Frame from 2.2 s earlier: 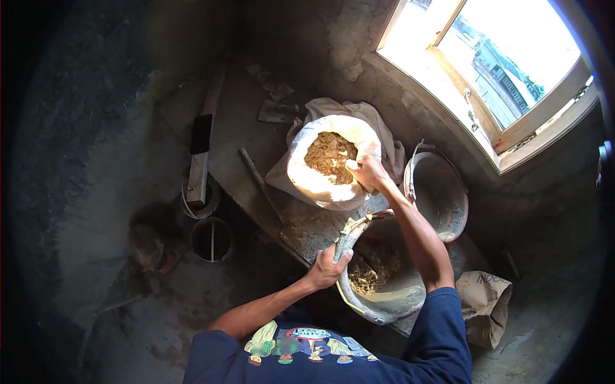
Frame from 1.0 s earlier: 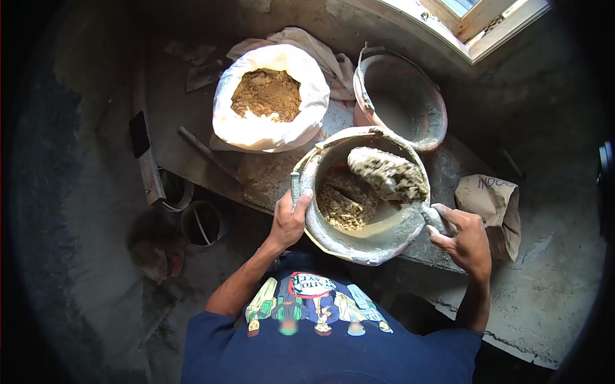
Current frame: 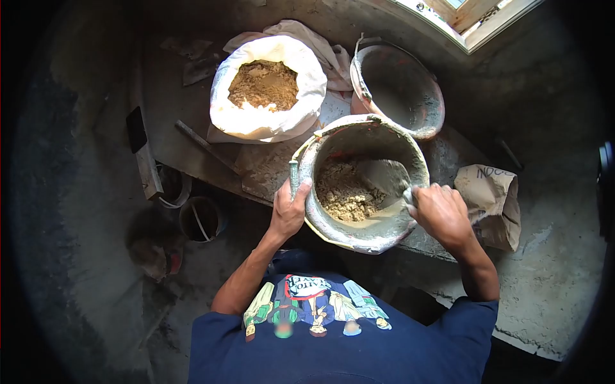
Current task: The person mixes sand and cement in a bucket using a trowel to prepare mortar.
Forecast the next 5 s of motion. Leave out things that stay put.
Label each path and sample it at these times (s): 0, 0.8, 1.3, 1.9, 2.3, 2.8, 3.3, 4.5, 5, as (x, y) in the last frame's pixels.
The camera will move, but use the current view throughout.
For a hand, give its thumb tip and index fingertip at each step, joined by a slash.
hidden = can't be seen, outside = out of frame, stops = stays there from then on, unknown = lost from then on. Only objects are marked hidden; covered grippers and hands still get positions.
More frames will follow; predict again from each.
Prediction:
cement-coated grey bucket with yellow handle: (362, 184) (362, 184) (361, 183) (361, 182) (363, 182) (363, 182) (366, 182) (436, 213) (442, 210)
metal trowel with wooden handle: (390, 181) (373, 182) (394, 189) (393, 169) (376, 178) (393, 176) (399, 181) (481, 213) (529, 221)
left hand: (307, 181)/(310, 179) (307, 180)/(310, 181) (307, 180)/(309, 182) (308, 180)/(310, 182) (309, 180)/(309, 182) (312, 183)/(310, 189) (318, 199)/(314, 198) (414, 230)/(413, 226) (415, 218)/(413, 214)
right hand: (414, 208)/(421, 202) (402, 202)/(407, 192) (418, 210)/(421, 209) (417, 192)/(422, 192) (405, 216)/(405, 193) (423, 211)/(433, 195) (418, 218)/(427, 198) (482, 246)/(485, 227) (530, 262)/(525, 253)

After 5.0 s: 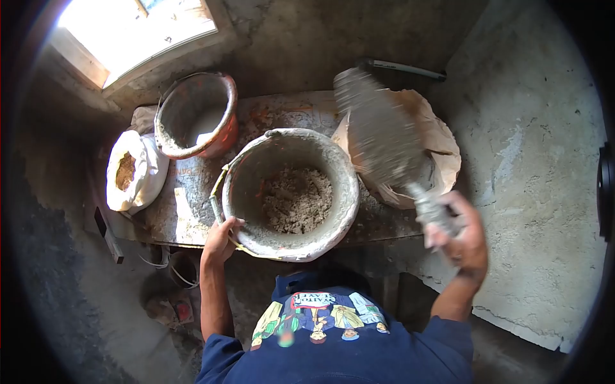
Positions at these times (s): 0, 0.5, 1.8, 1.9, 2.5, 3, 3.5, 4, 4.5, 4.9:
metal trowel with wooden handle: (394, 149) (422, 142) (385, 165) (386, 166) (381, 184) (391, 161) (412, 140) (352, 166) (301, 185) (313, 171)
right hand: (433, 228)/(432, 208) (438, 163)/(444, 156) (391, 175)/(390, 171) (393, 178)/(391, 171) (386, 191)/(378, 178) (405, 173)/(403, 165) (446, 165)/(442, 143) (410, 209)/(407, 188) (345, 220)/(344, 196) (351, 211)/(349, 186)

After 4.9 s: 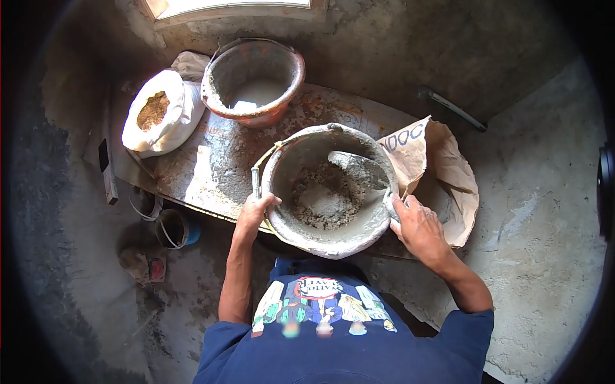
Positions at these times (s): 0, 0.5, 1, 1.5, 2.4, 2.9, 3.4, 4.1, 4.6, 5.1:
cement-coated grey bucket with yellow handle: (329, 191) (329, 192) (327, 192) (328, 193) (330, 193) (330, 192) (287, 182) stops
metal trowel with wooden handle: (370, 176) (362, 180) (369, 186) (375, 190) (379, 234) (385, 232) (333, 201) (358, 236) (325, 201) (357, 236)
left hand: (273, 198)/(277, 204) (274, 197)/(278, 203) (275, 196)/(280, 201) (278, 194)/(271, 187) (276, 195)/(270, 184) (276, 196)/(269, 181) (235, 195)/(225, 186) stops
right hand: (393, 223)/(398, 200) (387, 218)/(387, 195) (383, 231)/(393, 208) (377, 242)/(392, 222) (378, 276)/(392, 260) (383, 271)/(394, 257) (339, 243)/(345, 225) (361, 264)/(367, 256) (340, 239)/(346, 225) (361, 266)/(367, 251)

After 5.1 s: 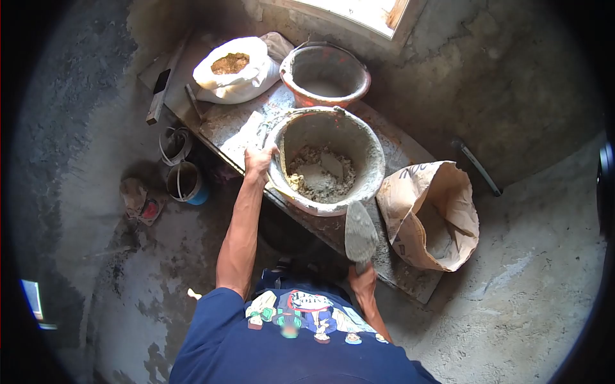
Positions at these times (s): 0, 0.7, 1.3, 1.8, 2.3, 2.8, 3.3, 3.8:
metal trowel with wooden handle: (360, 239) (359, 213) (365, 252) (390, 225) (346, 231) (357, 176) (355, 180) (363, 175)
right hand: (353, 268)/(363, 257) (369, 239)/(357, 254) (375, 280)/(374, 298) (401, 254)/(396, 261) (365, 248)/(355, 260) (368, 222)/(379, 203) (363, 227)/(374, 218) (363, 221)/(378, 211)

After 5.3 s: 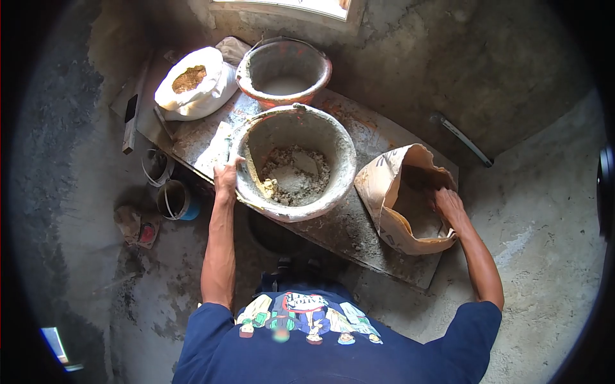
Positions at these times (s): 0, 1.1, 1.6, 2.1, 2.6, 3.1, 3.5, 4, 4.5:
metal trowel with wooden handle: (430, 192) (416, 206) (404, 214) (416, 211) (447, 195) (455, 192) (316, 171) (298, 171) (316, 153)
right hand: (433, 202)/(434, 192) (413, 212)/(416, 207) (404, 221)/(406, 220) (420, 213)/(420, 216) (460, 206)/(460, 212) (479, 212)/(479, 223) (344, 190)/(348, 186) (306, 178)/(316, 177) (341, 157)/(344, 159)

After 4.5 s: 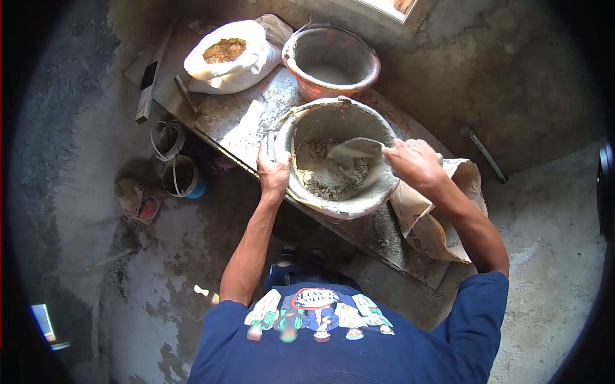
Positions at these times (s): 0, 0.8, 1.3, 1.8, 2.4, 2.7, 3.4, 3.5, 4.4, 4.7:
metal trowel with wooden handle: (371, 150) (353, 139) (368, 169) (365, 144) (353, 155) (359, 123) (360, 144) (367, 152) (346, 133) (332, 121)
right hand: (397, 158)/(397, 160) (376, 149)/(377, 142) (399, 169)/(404, 169) (384, 159)/(388, 162) (372, 159)/(375, 162) (378, 139)/(382, 141) (374, 160)/(378, 164) (381, 153)/(386, 157) (362, 137)/(366, 129) (349, 128)/(351, 125)

